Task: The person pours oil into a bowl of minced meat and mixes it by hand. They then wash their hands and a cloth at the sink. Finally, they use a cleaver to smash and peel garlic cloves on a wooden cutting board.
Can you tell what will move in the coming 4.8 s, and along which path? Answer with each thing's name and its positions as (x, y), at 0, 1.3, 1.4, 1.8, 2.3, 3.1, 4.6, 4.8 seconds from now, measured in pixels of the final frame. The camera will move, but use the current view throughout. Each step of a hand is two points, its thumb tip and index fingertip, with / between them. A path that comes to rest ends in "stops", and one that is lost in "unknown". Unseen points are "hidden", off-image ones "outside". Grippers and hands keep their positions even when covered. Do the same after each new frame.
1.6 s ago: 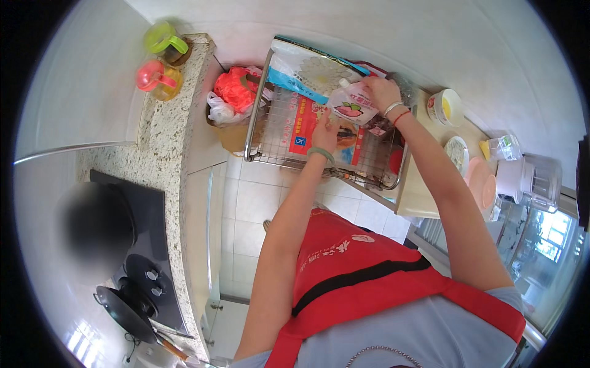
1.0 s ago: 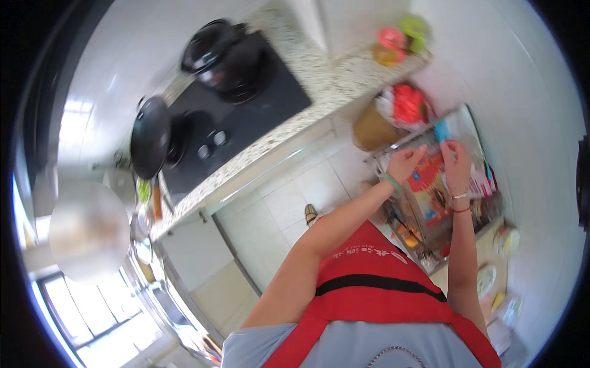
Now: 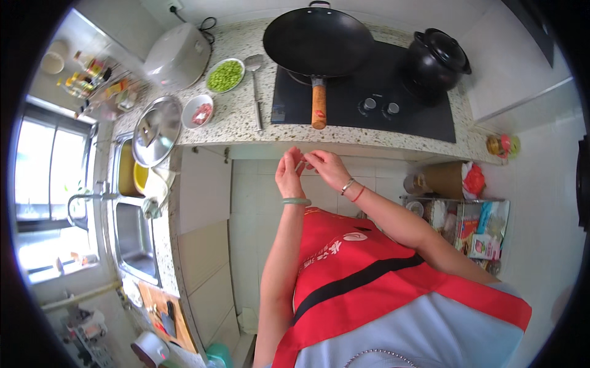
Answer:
oil jug with red lid: (499, 145) (499, 145) (499, 146) (502, 148) (488, 149) (260, 150) (201, 117) (200, 116)
left hand: (286, 153)/(293, 147) (491, 146)/(489, 152) (491, 146)/(488, 153) (486, 146)/(484, 153) (463, 134)/(458, 129) (214, 175)/(217, 156) (181, 124)/(195, 118) (182, 123)/(196, 118)
right hand: (307, 155)/(305, 159) (500, 156)/(499, 159) (498, 155)/(496, 158) (500, 157)/(499, 161) (491, 164)/(490, 173) (284, 129)/(305, 156) (211, 104)/(225, 116) (209, 103)/(223, 116)

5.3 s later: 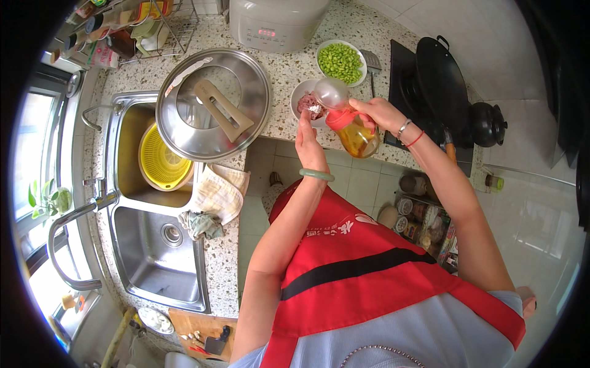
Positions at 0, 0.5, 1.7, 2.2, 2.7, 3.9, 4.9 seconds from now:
oil jug with red lid: (351, 129) (353, 127) (355, 120) (355, 114) (391, 132) (485, 231) (492, 186)
right hand: (350, 101)/(370, 122) (345, 98)/(365, 118) (342, 92)/(362, 109) (369, 89)/(381, 123) (430, 137)/(410, 162) (484, 241)/(473, 242) (492, 194)/(486, 196)

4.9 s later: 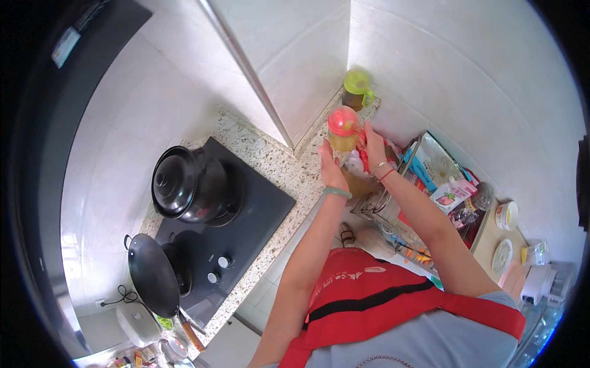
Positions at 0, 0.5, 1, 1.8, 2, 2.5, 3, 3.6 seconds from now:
oil jug with red lid: (343, 129) (344, 113) stops
white bowl of minced meat: (173, 348) (173, 348) (173, 348) (173, 348) (173, 348) (173, 348) (181, 340) outside
left hand: (319, 146)/(324, 140) (325, 130)/(328, 127) (323, 140)/(328, 137) (232, 326)/(234, 306) (223, 357)/(220, 340) outside/(196, 358) (191, 346)/(193, 344) outside
right hand: (368, 121)/(364, 141) (366, 108)/(361, 125) (379, 120)/(373, 125) (252, 301)/(250, 302) (233, 336)/(232, 336) (192, 349)/(194, 346) (183, 332)/(187, 330) (195, 367)/(197, 364)

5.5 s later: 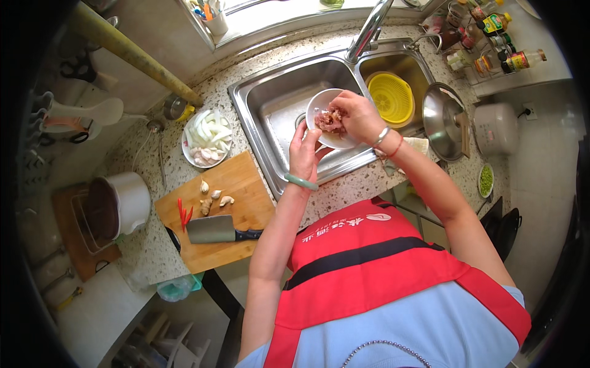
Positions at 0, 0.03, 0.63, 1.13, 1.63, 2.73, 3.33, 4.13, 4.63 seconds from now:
white bowl of minced meat: (335, 119) (334, 118) (337, 117) (339, 116) (342, 115) (340, 116) (343, 114) (349, 115) (349, 115)
left hand: (317, 129)/(318, 118) (317, 129)/(318, 117) (321, 128)/(321, 116) (322, 127)/(323, 116) (325, 126)/(325, 113) (325, 126)/(323, 113) (326, 125)/(326, 112) stops
right hand: (337, 114)/(331, 108) (339, 115)/(331, 109) (343, 114)/(334, 109) (335, 126)/(332, 121) (342, 127)/(339, 123) (351, 119)/(347, 110) (351, 114)/(343, 103) (335, 118)/(336, 107) (342, 110)/(338, 104)

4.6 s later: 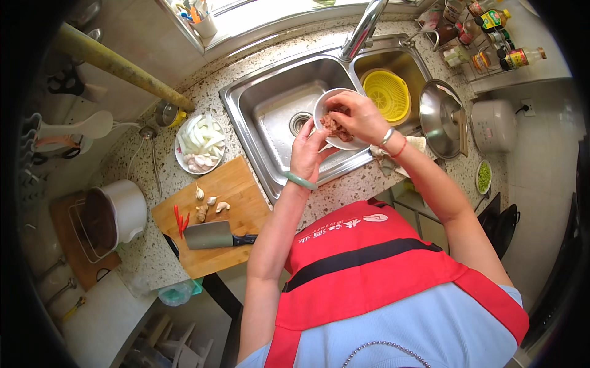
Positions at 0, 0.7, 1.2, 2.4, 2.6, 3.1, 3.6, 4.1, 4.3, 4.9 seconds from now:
right hand: (336, 113)/(331, 107) (350, 114)/(339, 109) (337, 122)/(329, 115) (330, 122)/(325, 110) (331, 127)/(327, 114) (347, 114)/(337, 105) (349, 116)/(337, 106) (333, 118)/(328, 110) (344, 112)/(340, 106) (350, 107)/(342, 102)

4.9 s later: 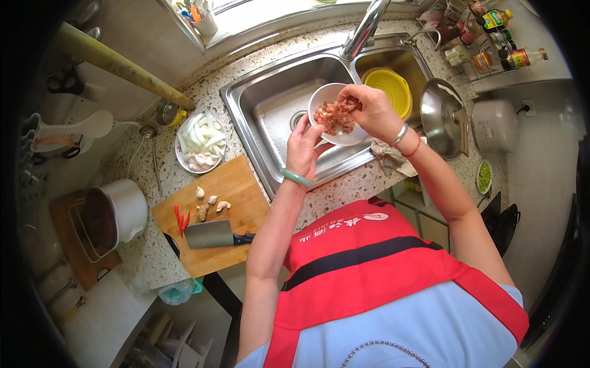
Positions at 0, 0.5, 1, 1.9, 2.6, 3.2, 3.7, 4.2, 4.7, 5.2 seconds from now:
white bowl of minced meat: (338, 114) (340, 115) (341, 113) (337, 117) (339, 116) (340, 117) (343, 121) (351, 127) (370, 138) (414, 148)
left hand: (321, 125)/(321, 111) (323, 125)/(322, 112) (324, 125)/(323, 111) (320, 128)/(320, 114) (321, 128)/(320, 114) (323, 128)/(323, 114) (325, 131)/(323, 116) (335, 138)/(334, 121) (353, 147)/(355, 134) (399, 153)/(399, 139)
right hand: (352, 106)/(345, 101) (338, 116)/(339, 110) (336, 116)/(334, 107) (350, 124)/(345, 109) (355, 115)/(350, 106) (351, 118)/(346, 112) (352, 114)/(350, 107) (363, 138)/(360, 135) (373, 139)/(373, 132) (420, 144)/(421, 136)

